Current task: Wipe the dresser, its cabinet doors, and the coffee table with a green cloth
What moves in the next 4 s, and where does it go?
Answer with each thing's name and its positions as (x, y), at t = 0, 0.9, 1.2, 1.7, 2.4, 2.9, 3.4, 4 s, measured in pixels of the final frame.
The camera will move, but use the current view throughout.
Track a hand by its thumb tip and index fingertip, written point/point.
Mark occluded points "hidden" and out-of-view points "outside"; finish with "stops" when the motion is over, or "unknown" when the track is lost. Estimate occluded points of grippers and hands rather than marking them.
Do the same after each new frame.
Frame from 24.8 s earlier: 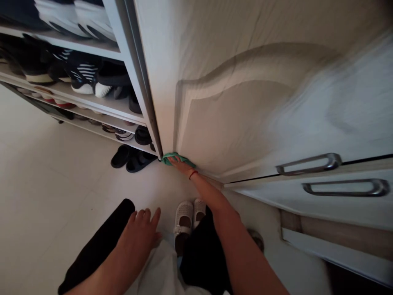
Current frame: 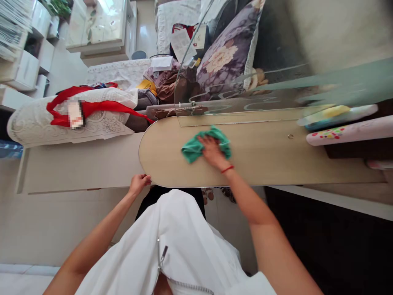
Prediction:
green cloth: (206, 144) (262, 161) (232, 172) (148, 201) (145, 138) (173, 166) (173, 163) (163, 134)
left hand: (152, 176)/(150, 180) (154, 175)/(149, 178) (155, 175)/(150, 180) (141, 212)/(144, 171) (111, 135)/(126, 137) (155, 186)/(163, 187) (174, 178)/(171, 163) (160, 140)/(159, 131)
right hand: (205, 149)/(199, 138) (255, 174)/(253, 161) (216, 177)/(216, 168) (156, 192)/(148, 174) (164, 111)/(168, 118) (185, 181)/(185, 184) (172, 180)/(167, 170) (159, 144)/(154, 137)

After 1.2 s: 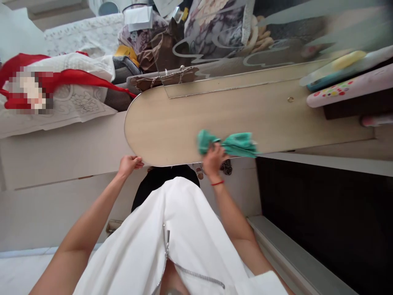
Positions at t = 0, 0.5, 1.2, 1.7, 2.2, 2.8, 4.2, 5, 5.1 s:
green cloth: (227, 144) (136, 183) (115, 104) (164, 144) (165, 142) (149, 110) (172, 125) (190, 153) (191, 148)
left hand: (146, 156)/(142, 162) (128, 194)/(129, 151) (55, 99)/(88, 106) (147, 167)/(156, 168) (166, 157)/(162, 142) (147, 117)/(145, 107) (173, 130)/(171, 117) (195, 166)/(193, 150) (196, 155)/(195, 141)
right hand: (211, 152)/(210, 142) (141, 171)/(134, 154) (132, 59)/(141, 70) (178, 158)/(179, 162) (165, 159)/(159, 149) (146, 122)/(139, 114) (172, 131)/(171, 131) (191, 164)/(191, 162) (191, 154)/(192, 154)

